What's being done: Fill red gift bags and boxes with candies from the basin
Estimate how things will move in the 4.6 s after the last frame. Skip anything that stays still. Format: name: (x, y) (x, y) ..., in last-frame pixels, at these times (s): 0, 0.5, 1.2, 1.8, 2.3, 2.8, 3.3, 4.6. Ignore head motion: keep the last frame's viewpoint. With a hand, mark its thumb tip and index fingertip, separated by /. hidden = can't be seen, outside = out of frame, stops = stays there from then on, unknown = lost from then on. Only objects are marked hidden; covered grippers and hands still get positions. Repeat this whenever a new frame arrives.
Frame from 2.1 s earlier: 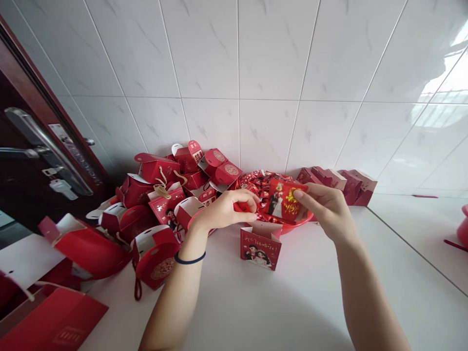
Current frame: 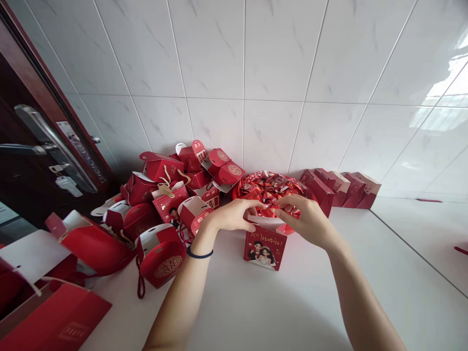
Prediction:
red gift bag with bride and groom: (265, 248) (272, 222) (276, 228) (281, 230) (277, 230) (339, 186) (351, 200) (339, 203)
left hand: (253, 229)/(267, 210) (258, 194)/(259, 188) (263, 200)/(266, 189) (267, 201)/(267, 196) (266, 193)/(267, 195) (278, 199)/(280, 191) (278, 210)/(279, 209) (276, 211)/(280, 212)
right hand: (276, 209)/(273, 210) (279, 204)/(274, 197) (291, 193)/(283, 197) (292, 192)/(289, 203) (293, 197)/(287, 205) (376, 174)/(373, 180) (362, 192)/(356, 191) (331, 205)/(339, 200)

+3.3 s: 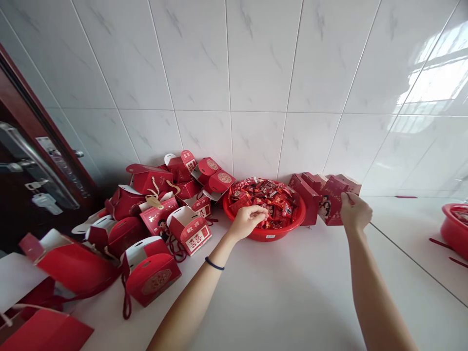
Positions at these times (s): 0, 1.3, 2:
red gift bag with bride and groom: (335, 202) (325, 205) (321, 201)
right hand: (343, 193)/(339, 193) (318, 207)/(326, 202) (303, 197)/(326, 191)

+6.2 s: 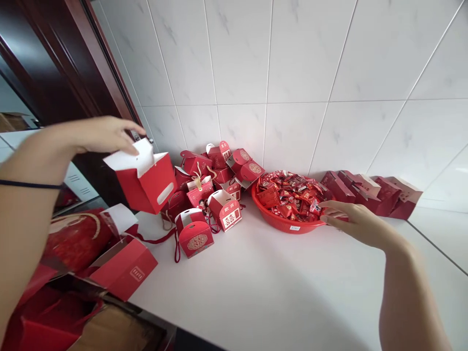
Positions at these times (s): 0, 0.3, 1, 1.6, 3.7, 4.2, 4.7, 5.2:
red gift bag with window: (146, 180) (183, 202) (277, 256) (276, 245) stops
red candy packet with gold emblem: hidden hidden hidden hidden (260, 191) (264, 190) (268, 190) (270, 187)
right hand: (323, 215)/(316, 207) (311, 216)/(305, 199) (299, 233)/(291, 222) (291, 215)/(283, 203) (276, 203)/(283, 206) (285, 194)/(289, 193) (276, 203)/(284, 211) (284, 186)/(290, 188)

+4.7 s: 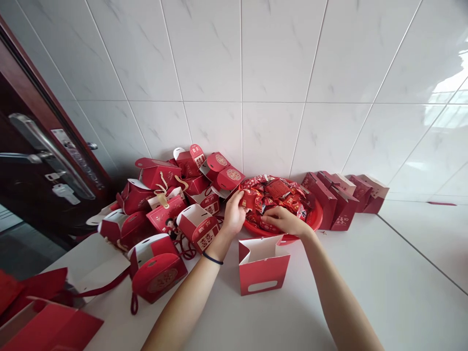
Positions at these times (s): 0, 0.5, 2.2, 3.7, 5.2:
red candy packet with gold emblem: (249, 201) (252, 198) (247, 196) (239, 208) (244, 210)
red candy with white pattern: hidden hidden (261, 203) (250, 198) (259, 208)
small dark wrapped candy: hidden hidden (278, 197) (280, 222) hidden
left hand: (244, 190)/(245, 191) (261, 196)/(264, 198) (255, 195)/(251, 188) (256, 216)/(257, 214) (265, 209)/(255, 201)
right hand: (260, 216)/(269, 224) (267, 196)/(274, 198) (279, 195)/(275, 192) (280, 220)/(280, 218) (266, 213)/(275, 208)

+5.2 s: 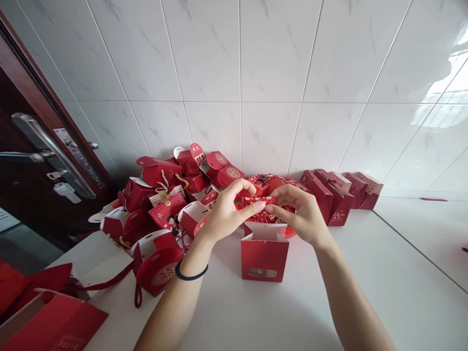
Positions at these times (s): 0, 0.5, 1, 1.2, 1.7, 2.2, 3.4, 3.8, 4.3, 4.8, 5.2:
red candy packet with gold emblem: (244, 204) (249, 222) (254, 226) (250, 225) (237, 235) (237, 231) (261, 198) (266, 197) (271, 197) (274, 201) (269, 210)
red candy with white pattern: (258, 202) (271, 203) (274, 209) (275, 205) (270, 225) hidden hidden hidden hidden hidden hidden
left hand: (264, 202)/(254, 196) (263, 196)/(252, 210) (269, 200)/(267, 215) (262, 201)/(263, 208) (256, 217)/(252, 225) (252, 213)/(250, 220) (261, 202)/(262, 185) (265, 204)/(263, 187) (272, 204)/(269, 190) (278, 204)/(274, 204) (273, 205)/(268, 212)
right hand: (265, 205)/(273, 202) (281, 194)/(286, 195) (279, 195)/(276, 198) (287, 193)/(282, 193) (276, 215)/(272, 220) (272, 214)/(268, 222) (284, 203)/(273, 199) (278, 200)/(274, 191) (280, 200)/(279, 194) (286, 190)/(289, 194) (276, 196)/(280, 199)

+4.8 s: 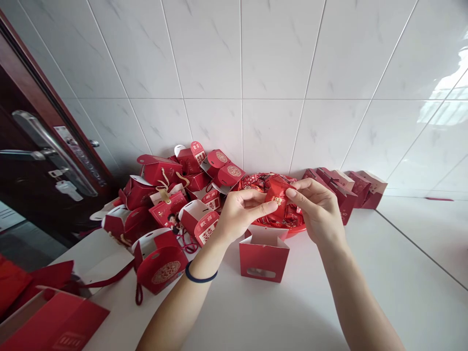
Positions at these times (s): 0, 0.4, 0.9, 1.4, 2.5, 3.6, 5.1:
red gift bag with window: (263, 257) (263, 257) (263, 257) (263, 257) (263, 257) (262, 254) (275, 228)
red candy packet with gold emblem: (276, 200) (270, 209) (265, 198) (264, 207) (266, 233) hidden hidden
left hand: (280, 204)/(275, 203) (275, 204)/(270, 212) (264, 190)/(259, 203) (267, 191)/(263, 202) (249, 227)/(263, 232) (255, 209)/(257, 214) (255, 190)/(250, 171)
right hand: (288, 189)/(291, 194) (278, 195)/(282, 198) (270, 207)/(270, 197) (271, 209)/(266, 203) (277, 233)/(266, 235) (271, 227)/(270, 239) (289, 196)/(288, 198)

